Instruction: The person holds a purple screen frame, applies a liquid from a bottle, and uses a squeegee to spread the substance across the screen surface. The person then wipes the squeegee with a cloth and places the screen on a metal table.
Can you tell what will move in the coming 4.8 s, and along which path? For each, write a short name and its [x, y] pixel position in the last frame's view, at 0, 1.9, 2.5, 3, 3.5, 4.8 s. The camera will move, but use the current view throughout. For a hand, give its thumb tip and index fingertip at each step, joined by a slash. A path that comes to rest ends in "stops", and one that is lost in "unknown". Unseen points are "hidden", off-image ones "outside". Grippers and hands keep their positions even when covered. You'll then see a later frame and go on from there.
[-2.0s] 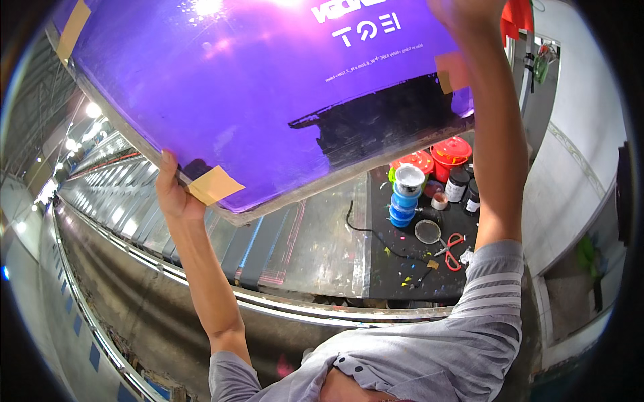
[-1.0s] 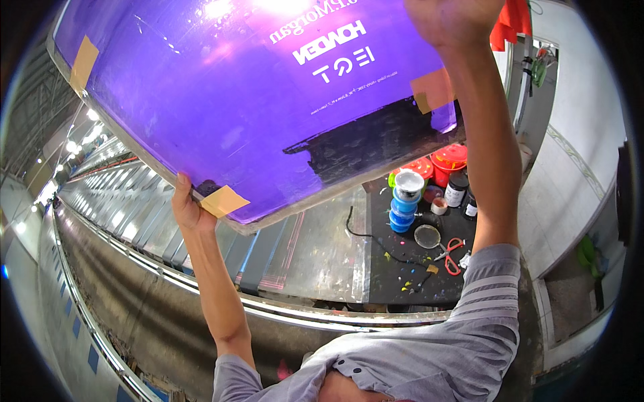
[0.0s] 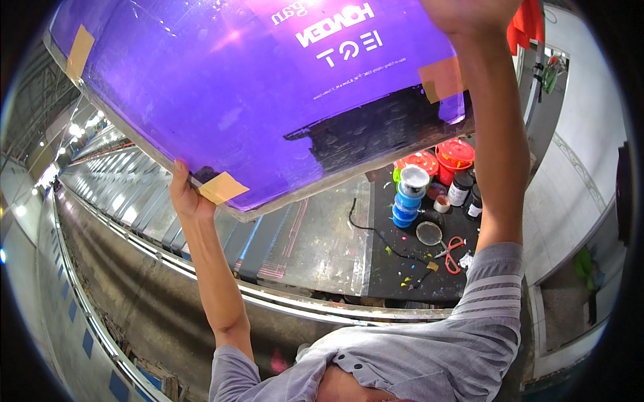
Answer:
purple screen printing frame: [262, 85] [211, 60] [212, 86] [227, 86] [223, 162] [331, 250]
left hand: [170, 164]/[183, 143] [133, 159]/[144, 138] [146, 175]/[159, 154] [159, 169]/[173, 150] [153, 204]/[162, 200] [352, 295]/[334, 286]

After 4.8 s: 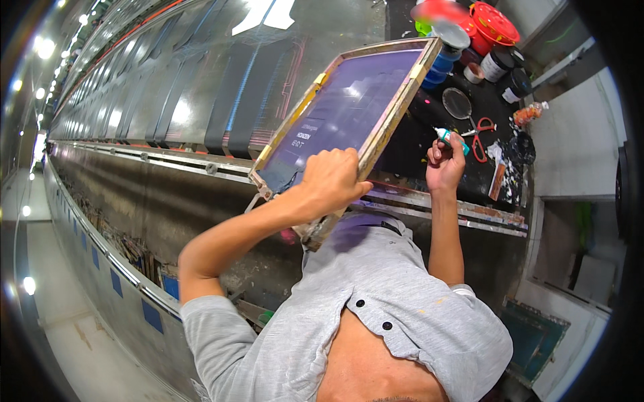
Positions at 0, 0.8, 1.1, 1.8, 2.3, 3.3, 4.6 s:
purple screen printing frame: [342, 116] [346, 134] [349, 134] [343, 138] stops
teal and white correction pen: [452, 140] [446, 201] [432, 198] [379, 269] [375, 249] hidden [344, 266]
small white pen cap: hidden hidden hidden hidden hidden [387, 168] [337, 274]
left hand: [368, 186]/[344, 170] [382, 199]/[367, 191] [375, 197]/[360, 191] [336, 298]/[337, 303] [407, 292]/[394, 301] [356, 290]/[343, 301] [345, 284]/[338, 282]
right hand: [456, 135]/[452, 137] [448, 195]/[446, 195] [432, 195]/[430, 195] [376, 265]/[375, 266] [374, 251]/[375, 249] [387, 171]/[388, 168] [337, 269]/[336, 271]

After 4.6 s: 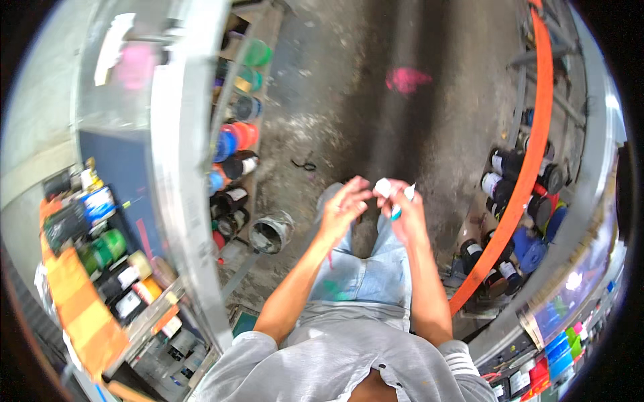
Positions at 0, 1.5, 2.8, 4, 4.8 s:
purple screen printing frame: [576, 276] [576, 276] [579, 274] [585, 205] hidden
teal and white correction pen: [401, 204] outside [500, 376] [489, 384] hidden
small white pen cap: [383, 187] [398, 386] hidden hidden hidden
left hand: [364, 202]/[361, 182] [389, 381]/[416, 390] [528, 264]/[512, 255] [452, 308]/[457, 285] [142, 55]/[148, 56]
right hand: [396, 190]/[388, 183] [408, 383]/[417, 384] [499, 349]/[505, 353] [532, 316]/[546, 299] unknown

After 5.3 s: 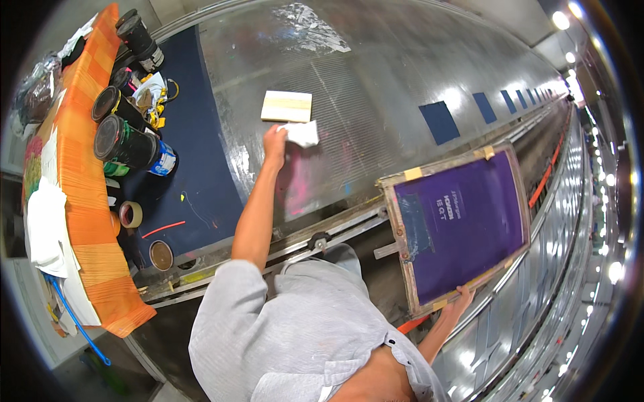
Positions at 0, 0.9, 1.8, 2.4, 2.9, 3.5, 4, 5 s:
purple screen printing frame: [461, 226] [374, 138] [368, 138] [364, 136] [362, 135] [383, 128] stops
white cloth: [301, 134] [278, 164] stops
wooden squeegee: [287, 107] [281, 110] [265, 183] [288, 215] [289, 278] [276, 389] outside outside
left hand: [285, 129]/[287, 128] [281, 109]/[272, 110] [247, 198]/[241, 190] [267, 236]/[256, 225] [278, 297]/[270, 280] [277, 373]/[260, 365] outside outside
right hand: [459, 290]/[470, 277] [430, 151]/[424, 138] [419, 137]/[410, 125] [415, 135]/[409, 125] [411, 130]/[413, 122] [281, 232]/[272, 227] outside outside

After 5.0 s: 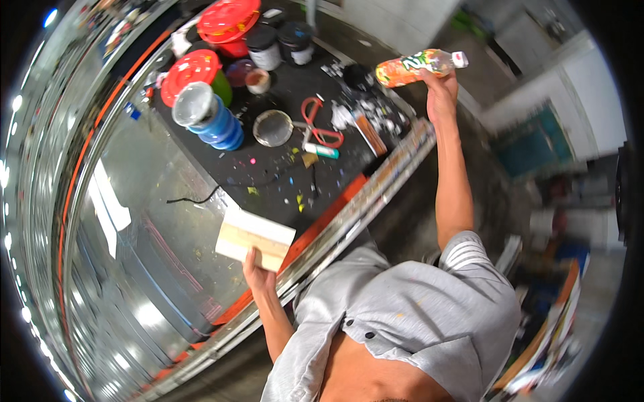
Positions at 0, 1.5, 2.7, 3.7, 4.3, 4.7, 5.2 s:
wooden squeegee: [255, 239] outside outside outside outside outside outside
plastic bottle with orange label: [419, 67] outside outside outside outside stops
left hand: [250, 249]/[249, 237] outside outside outside outside outside outside/[374, 401]
right hand: [420, 72]/[431, 59] outside outside outside outside outside outside

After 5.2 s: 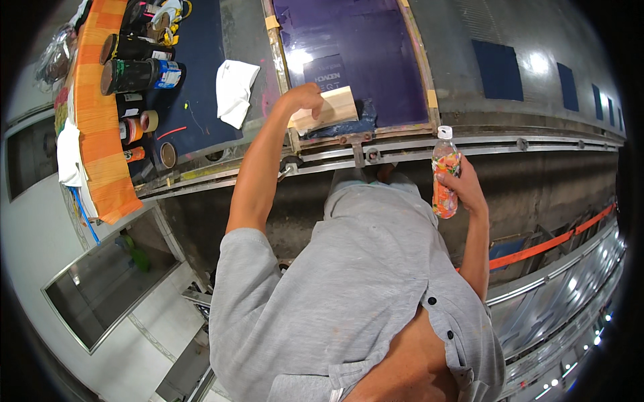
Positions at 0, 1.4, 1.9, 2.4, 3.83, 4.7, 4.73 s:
wooden squeegee: [324, 110] [343, 106] [344, 140] [323, 109] [337, 104] [327, 109] [327, 109]
plastic bottle with orange label: [446, 174] [455, 178] [451, 166] [451, 172] [451, 167] [446, 160] [445, 159]
left hand: [316, 115]/[317, 98] [334, 109]/[338, 98] [334, 146]/[340, 136] [315, 112]/[317, 94] [326, 108]/[327, 100] [320, 112]/[320, 102] [321, 112]/[320, 103]
right hand: [440, 175]/[442, 158] [450, 174]/[454, 161] [444, 162]/[449, 151] [445, 169]/[451, 155] [444, 165]/[453, 150] [439, 159]/[447, 143] [438, 159]/[446, 143]

